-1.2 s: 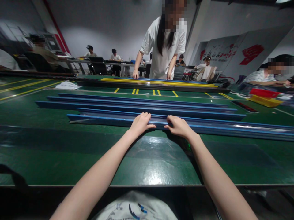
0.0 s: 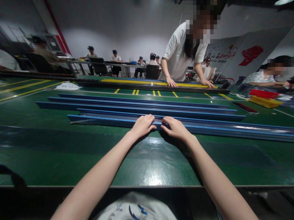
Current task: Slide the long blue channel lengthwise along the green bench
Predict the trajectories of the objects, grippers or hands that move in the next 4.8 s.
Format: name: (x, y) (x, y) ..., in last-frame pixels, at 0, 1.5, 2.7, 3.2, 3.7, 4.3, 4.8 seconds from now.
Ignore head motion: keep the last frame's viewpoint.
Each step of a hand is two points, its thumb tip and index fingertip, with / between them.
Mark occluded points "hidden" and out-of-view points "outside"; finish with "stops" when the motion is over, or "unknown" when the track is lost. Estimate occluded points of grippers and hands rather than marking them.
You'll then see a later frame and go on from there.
long blue channel: (175, 125) (181, 126) (185, 126) (185, 125) (186, 125) (186, 125) (188, 126)
right hand: (163, 126)/(162, 126) (166, 126)/(167, 126) (168, 126)/(170, 127) (164, 126)/(168, 126) (165, 126)/(169, 127) (165, 126)/(169, 127) (168, 126)/(172, 127)

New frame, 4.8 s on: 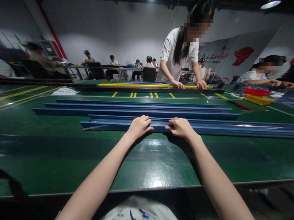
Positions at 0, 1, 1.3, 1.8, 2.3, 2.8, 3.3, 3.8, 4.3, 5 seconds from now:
right hand: (166, 127)/(170, 128) (166, 127)/(169, 128) (165, 127)/(167, 128) (163, 130)/(164, 127) (162, 128)/(162, 125) stops

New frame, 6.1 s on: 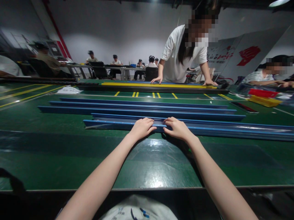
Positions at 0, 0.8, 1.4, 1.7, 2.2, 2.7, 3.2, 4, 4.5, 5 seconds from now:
left hand: (156, 128)/(154, 125) (156, 128)/(154, 124) (155, 128)/(150, 126) stops
right hand: (164, 128)/(163, 127) (165, 128)/(163, 127) (165, 128)/(165, 128) (163, 127)/(165, 128) (166, 126)/(169, 129) (170, 127)/(173, 129) (169, 127)/(171, 128) (163, 127)/(167, 127) (164, 127)/(168, 128) (167, 127)/(171, 128)

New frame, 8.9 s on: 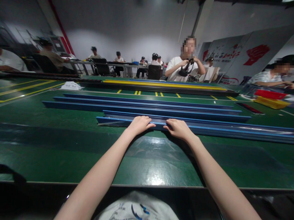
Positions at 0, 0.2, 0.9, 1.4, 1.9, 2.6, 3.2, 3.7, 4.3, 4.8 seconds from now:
right hand: (164, 126)/(167, 128) (164, 127)/(167, 128) (165, 129)/(162, 123) (165, 129)/(162, 122) (165, 128)/(161, 123) (165, 128)/(165, 127) (164, 127)/(165, 126) (168, 126)/(170, 127) (171, 126)/(174, 127) (163, 126)/(167, 126)

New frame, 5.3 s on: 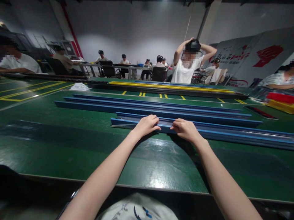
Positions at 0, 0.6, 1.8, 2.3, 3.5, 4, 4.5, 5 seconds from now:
right hand: (171, 126)/(174, 130) (177, 127)/(181, 131) (169, 127)/(173, 129) (175, 128)/(178, 130) stops

